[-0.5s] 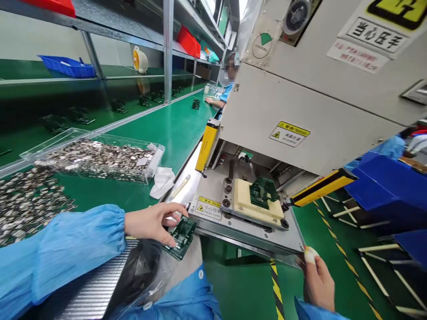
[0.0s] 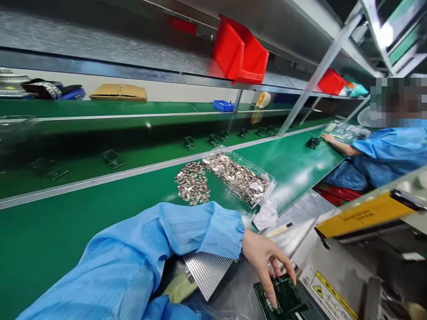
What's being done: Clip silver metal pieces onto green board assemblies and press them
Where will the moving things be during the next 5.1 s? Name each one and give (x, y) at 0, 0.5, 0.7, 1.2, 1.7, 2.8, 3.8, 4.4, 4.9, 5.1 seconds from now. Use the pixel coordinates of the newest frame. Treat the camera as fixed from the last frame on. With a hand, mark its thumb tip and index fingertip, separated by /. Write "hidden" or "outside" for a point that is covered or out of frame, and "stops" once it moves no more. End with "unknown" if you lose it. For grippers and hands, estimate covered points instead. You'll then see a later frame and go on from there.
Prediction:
green board assembly: (282, 298) (161, 147) (167, 146) (177, 145) stops
green board assembly: (112, 159) (112, 159) (112, 159) (112, 159) (119, 154) (214, 237) (218, 252) (214, 257) (222, 288) (223, 245)
left hand: (273, 297)/(292, 274) (166, 150)/(159, 143) (171, 150)/(159, 139) (115, 175)/(103, 167) (128, 164)/(115, 153) (218, 255)/(218, 229) (215, 257)/(219, 243) (214, 265)/(218, 250) (212, 288)/(223, 270) (222, 251)/(224, 234)
right hand: (321, 250)/(312, 237) (264, 247)/(266, 236) (217, 203)/(213, 206) (206, 208)/(205, 210) (213, 208)/(208, 211) (227, 255)/(228, 254) (219, 263)/(220, 260) (215, 261)/(224, 269) (221, 292)/(231, 296) (240, 277)/(236, 275)

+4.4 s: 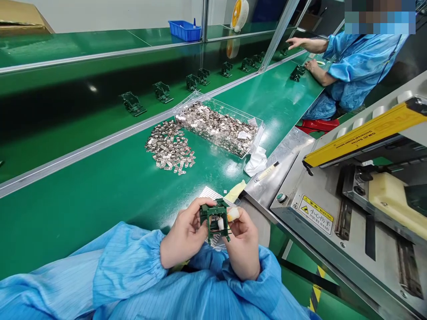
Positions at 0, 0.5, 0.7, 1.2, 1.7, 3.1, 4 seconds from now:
green board assembly: (215, 220) (230, 246) (224, 208) (233, 189) (228, 187) (228, 195) (405, 300)
left hand: (216, 223)/(217, 208) (218, 242)/(225, 224) (222, 210)/(220, 192) (222, 194)/(227, 181) (224, 192)/(224, 179) (224, 198)/(225, 184) (323, 252)/(356, 226)
right hand: (216, 220)/(226, 224) (227, 241)/(236, 239) (241, 221)/(237, 218) (232, 209)/(229, 221) (232, 235)/(231, 234) (226, 195)/(240, 181) (366, 300)/(399, 263)

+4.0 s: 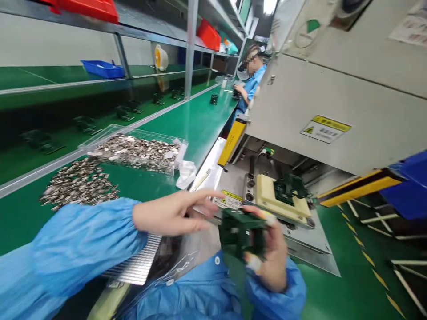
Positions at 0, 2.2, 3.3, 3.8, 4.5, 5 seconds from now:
green board assembly: (289, 188) outside (7, 155) stops
green board assembly: hidden outside outside outside (111, 238) (111, 237)
left hand: (211, 227)/(228, 199) outside outside (17, 225)/outside (133, 247)/(127, 224) (124, 240)/(128, 224)
right hand: (239, 248)/(253, 212) (168, 193)/(171, 189) (109, 175)/(106, 174) (91, 205)/(106, 205) (141, 241)/(134, 236) (135, 242)/(134, 235)

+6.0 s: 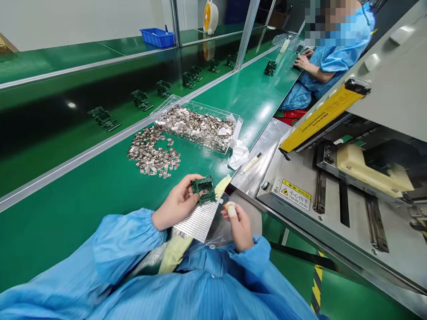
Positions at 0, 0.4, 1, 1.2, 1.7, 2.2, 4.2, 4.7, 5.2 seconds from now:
green board assembly: (379, 164) (379, 164) (379, 164) (379, 164) (379, 164) (379, 164) hidden (265, 199) (75, 128)
green board assembly: (204, 189) (209, 190) (207, 189) (207, 188) (214, 190) (219, 194) (383, 206) hidden hidden
right hand: (227, 207)/(223, 210) (220, 204)/(214, 210) (222, 220)/(217, 222) (226, 211)/(226, 211) (214, 195)/(209, 191) (205, 194)/(209, 186) unknown

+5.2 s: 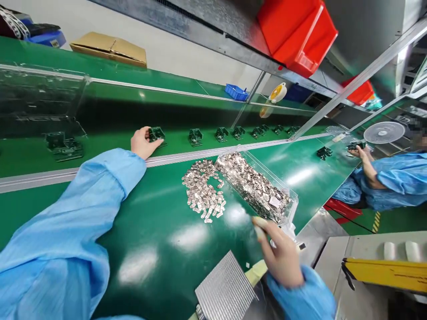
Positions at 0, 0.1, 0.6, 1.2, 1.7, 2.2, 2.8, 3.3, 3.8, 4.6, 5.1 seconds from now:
green board assembly: (156, 134) (159, 133) (171, 135) stops
green board assembly: (65, 147) (65, 147) (65, 147) (191, 226) (222, 280) (215, 277) (220, 304) (247, 279) (246, 272) (247, 274) (248, 275)
left hand: (165, 140)/(154, 129) (165, 140)/(153, 128) (71, 162)/(36, 144) (195, 245)/(189, 213) (221, 299)/(222, 261) (212, 278)/(215, 257) (214, 303)/(221, 279) (246, 286)/(243, 260) (237, 276)/(244, 257) (237, 278)/(245, 258) (238, 278)/(246, 260)
right hand: (260, 230)/(252, 222) (237, 201)/(227, 198) (223, 184)/(221, 185) (236, 279)/(235, 278) (225, 293)/(222, 282) (220, 285)/(220, 279) (222, 309)/(232, 312) (256, 296)/(251, 295) (264, 303)/(262, 303) (244, 313)/outside (238, 316)/outside

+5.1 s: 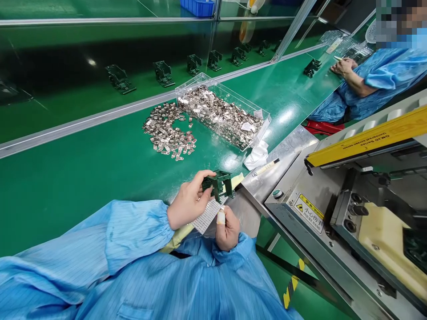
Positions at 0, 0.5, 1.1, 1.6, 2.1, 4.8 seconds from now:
green board assembly: (415, 244) (415, 244) (415, 244) (415, 244) (415, 244) (68, 74)
green board assembly: (218, 186) (213, 182) (209, 184) (212, 190) (212, 197) hidden
left hand: (210, 190)/(216, 176) (212, 188)/(211, 173) (205, 189)/(205, 174) (203, 193)/(207, 179) (208, 199)/(211, 184) (93, 83)/(79, 67)
right hand: (217, 214)/(214, 220) (228, 223)/(222, 220) (224, 198)/(216, 194) (211, 192)/(211, 191) (214, 201)/(231, 178) unknown

